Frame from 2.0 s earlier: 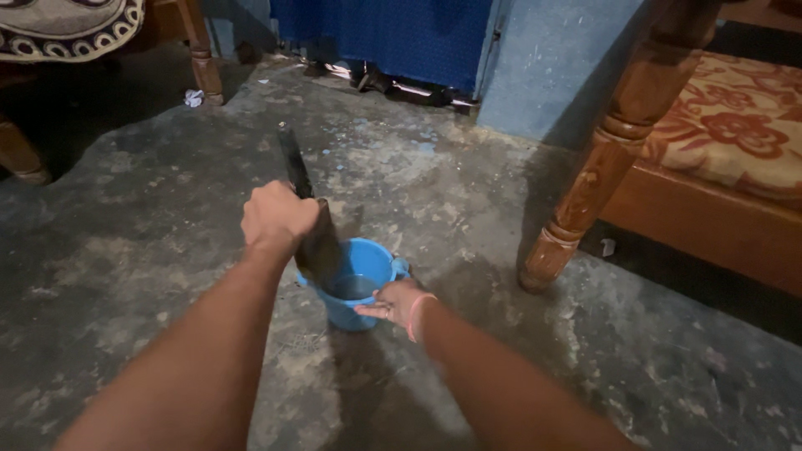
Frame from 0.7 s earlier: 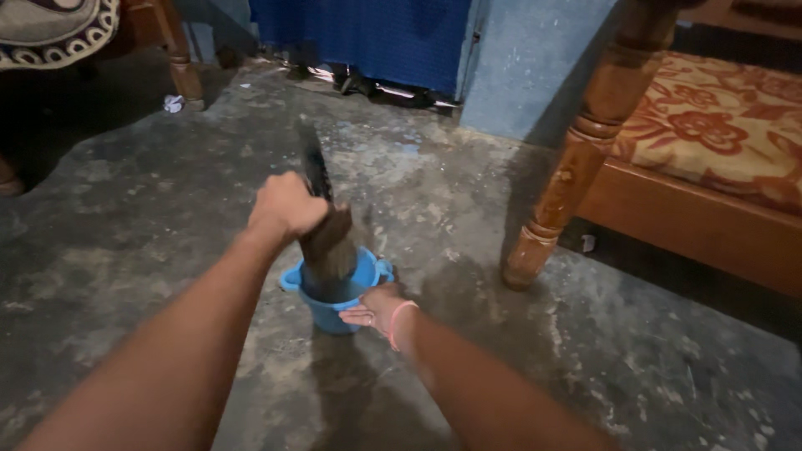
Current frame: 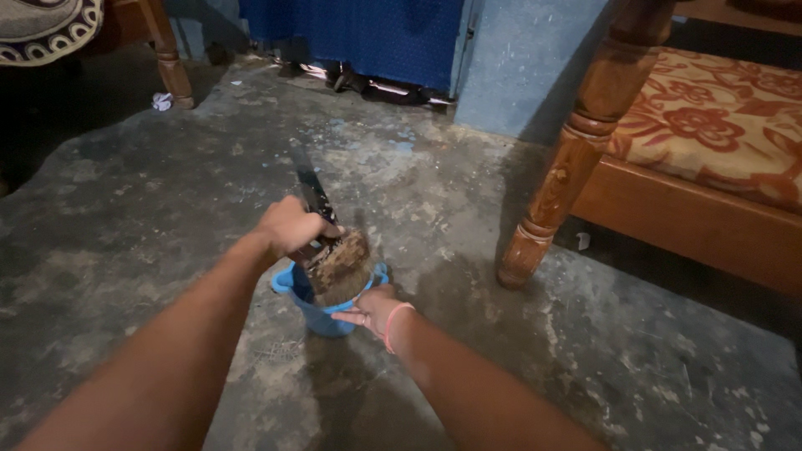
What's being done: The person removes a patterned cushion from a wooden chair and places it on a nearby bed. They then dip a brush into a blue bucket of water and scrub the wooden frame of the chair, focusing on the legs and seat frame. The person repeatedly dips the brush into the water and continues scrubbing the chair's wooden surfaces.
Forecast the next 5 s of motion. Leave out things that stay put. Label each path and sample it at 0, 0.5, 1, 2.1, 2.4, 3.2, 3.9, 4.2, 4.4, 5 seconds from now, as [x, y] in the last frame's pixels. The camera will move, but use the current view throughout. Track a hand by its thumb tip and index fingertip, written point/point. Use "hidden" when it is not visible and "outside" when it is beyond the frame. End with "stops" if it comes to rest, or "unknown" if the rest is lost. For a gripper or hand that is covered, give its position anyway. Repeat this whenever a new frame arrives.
wide paintbrush with black handle: [328, 241] [304, 216] [304, 220] [255, 198] [253, 193] [292, 139] [459, 122] [509, 130] [523, 132] [563, 115]
left hand: [337, 232]/[324, 235] [304, 200]/[298, 201] [309, 219]/[288, 212] [267, 186]/[240, 184] [263, 180]/[238, 178] [287, 121]/[294, 132] [478, 158]/[457, 109] [480, 153]/[496, 121] [513, 133]/[498, 135] [565, 127]/[518, 113]
right hand: [360, 293]/[351, 288] [353, 298]/[345, 291] [347, 300]/[351, 296] [344, 294]/[346, 293] [344, 298]/[348, 288] [357, 233]/[360, 239] [486, 105]/[470, 124] [537, 111]/[519, 123] [549, 113]/[536, 120] [599, 99]/[586, 108]

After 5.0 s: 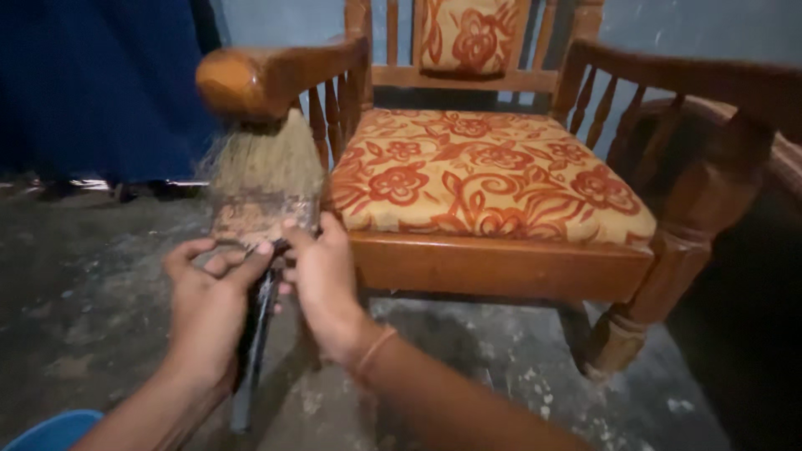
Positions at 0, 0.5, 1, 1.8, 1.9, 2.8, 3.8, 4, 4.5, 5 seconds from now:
wide paintbrush with black handle: [262, 238] [301, 259] [302, 329] [256, 218] [246, 207] [280, 359] [233, 216] [244, 213] [287, 356] [274, 378]
left hand: [263, 252]/[219, 243] [291, 261]/[257, 260] [296, 331]/[305, 335] [245, 214]/[256, 211] [235, 201]/[245, 195] [262, 367]/[282, 367] [215, 215]/[232, 208] [228, 222]/[236, 205] [273, 364]/[290, 367] [278, 359]/[285, 370]
right hand: [289, 217]/[288, 224] [327, 246]/[328, 251] [321, 307]/[318, 312] [279, 193]/[272, 218] [270, 178]/[265, 201] [291, 342]/[286, 355] [260, 189]/[258, 209] [270, 189]/[274, 204] [302, 337]/[306, 348] [297, 359]/[288, 370]

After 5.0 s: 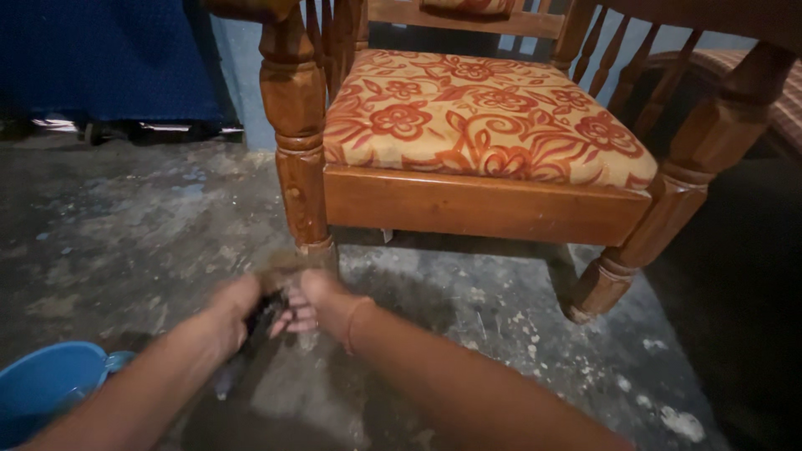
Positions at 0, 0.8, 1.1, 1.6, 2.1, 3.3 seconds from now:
wide paintbrush with black handle: [272, 298] [237, 128] [274, 227] [283, 326] [273, 308] [163, 203]
left hand: [276, 280]/[283, 290] [217, 136]/[225, 119] [263, 232]/[277, 229] [274, 317]/[286, 328] [275, 295]/[285, 305] [155, 191]/[179, 187]
right hand: [294, 282]/[285, 293] [261, 102]/[264, 119] [295, 208]/[293, 219] [297, 315]/[293, 330] [294, 293]/[285, 309] [254, 190]/[240, 223]

